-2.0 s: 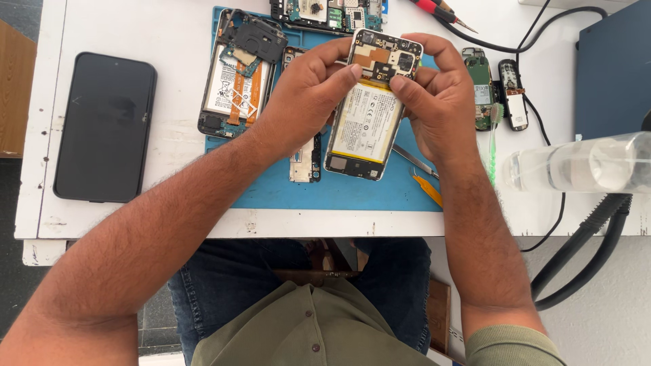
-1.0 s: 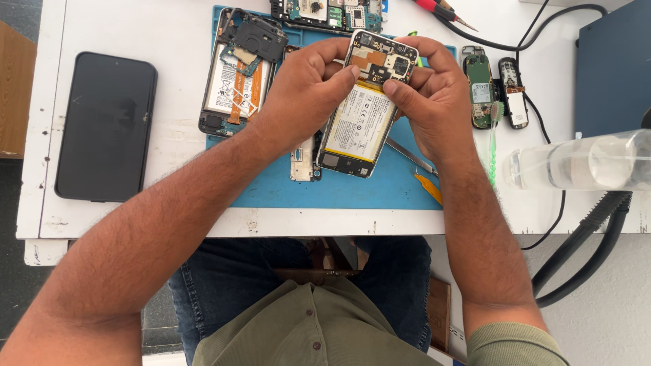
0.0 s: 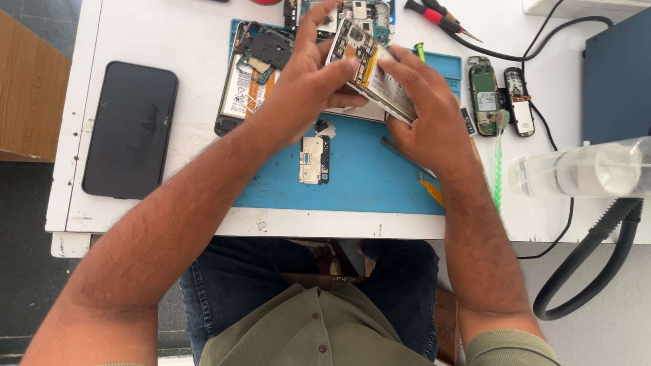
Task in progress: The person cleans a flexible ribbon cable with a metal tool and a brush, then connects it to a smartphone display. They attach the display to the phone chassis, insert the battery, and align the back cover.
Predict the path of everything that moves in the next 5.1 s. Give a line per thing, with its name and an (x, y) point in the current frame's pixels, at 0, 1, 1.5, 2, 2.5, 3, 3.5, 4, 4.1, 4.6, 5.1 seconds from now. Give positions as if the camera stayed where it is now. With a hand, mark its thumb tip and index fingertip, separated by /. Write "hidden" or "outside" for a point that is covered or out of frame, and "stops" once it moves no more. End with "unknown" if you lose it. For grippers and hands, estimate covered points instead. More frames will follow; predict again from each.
white smartphone with exposed battery: (374, 75) (373, 101) (371, 98) (377, 122) (382, 133) (383, 135) (384, 135) (379, 116) stops
left hand: (354, 67)/(335, 7) (357, 102)/(361, 83) (355, 95)/(356, 82) (363, 109)/(357, 95) (372, 124)/(369, 107) (374, 127)/(370, 110) (376, 129)/(373, 109) (378, 104)/(369, 90) stops
right hand: (391, 113)/(383, 60) (395, 127)/(371, 88) (378, 127)/(363, 91) (389, 112)/(378, 110) (393, 129)/(391, 122) (391, 131)/(391, 126) (394, 132)/(394, 130) (391, 107)/(392, 105) stops

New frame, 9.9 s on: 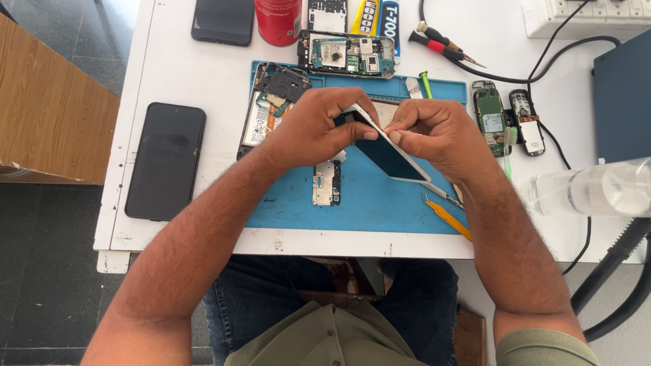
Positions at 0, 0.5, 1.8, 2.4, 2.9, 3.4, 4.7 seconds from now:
white smartphone with exposed battery: (381, 144) (381, 144) (381, 144) (381, 145) (383, 140) (385, 131) (386, 130)
left hand: (379, 136)/(372, 125) (377, 135)/(369, 125) (376, 134)/(368, 124) (375, 133)/(368, 123) (382, 128)/(374, 118) (375, 98)/(376, 97) (378, 107)/(380, 100)
right hand: (393, 139)/(393, 138) (392, 140)/(391, 138) (390, 139)/(391, 138) (389, 139)/(390, 138) (399, 129)/(395, 127) (406, 141)/(389, 115) (409, 100)/(406, 94)

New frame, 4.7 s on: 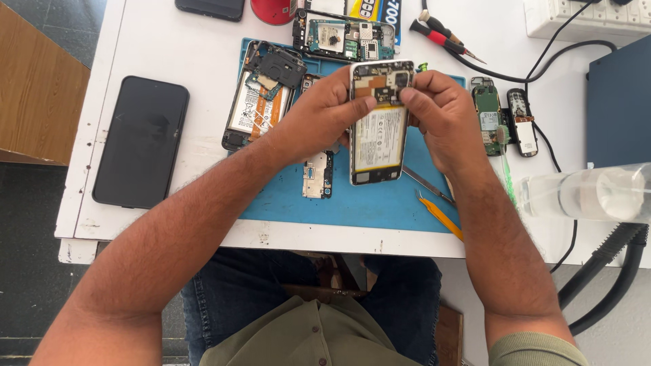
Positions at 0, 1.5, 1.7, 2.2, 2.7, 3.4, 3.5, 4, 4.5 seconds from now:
white smartphone with exposed battery: (379, 123) (381, 142) (382, 142) (380, 146) (381, 145) (380, 137) (379, 137) (381, 137) (385, 136)
left hand: (372, 98)/(375, 91) (365, 92)/(379, 112) (366, 91)/(383, 113) (366, 92)/(381, 117) (365, 91)/(379, 115) (357, 83)/(374, 103) (358, 83)/(374, 103) (362, 86)/(376, 105) (370, 87)/(388, 103)
right hand: (405, 93)/(402, 87) (373, 116)/(376, 108) (372, 116)/(374, 107) (372, 120)/(373, 112) (381, 115)/(379, 106) (386, 124)/(371, 105) (386, 124)/(371, 106) (387, 121)/(373, 108) (401, 100)/(407, 64)

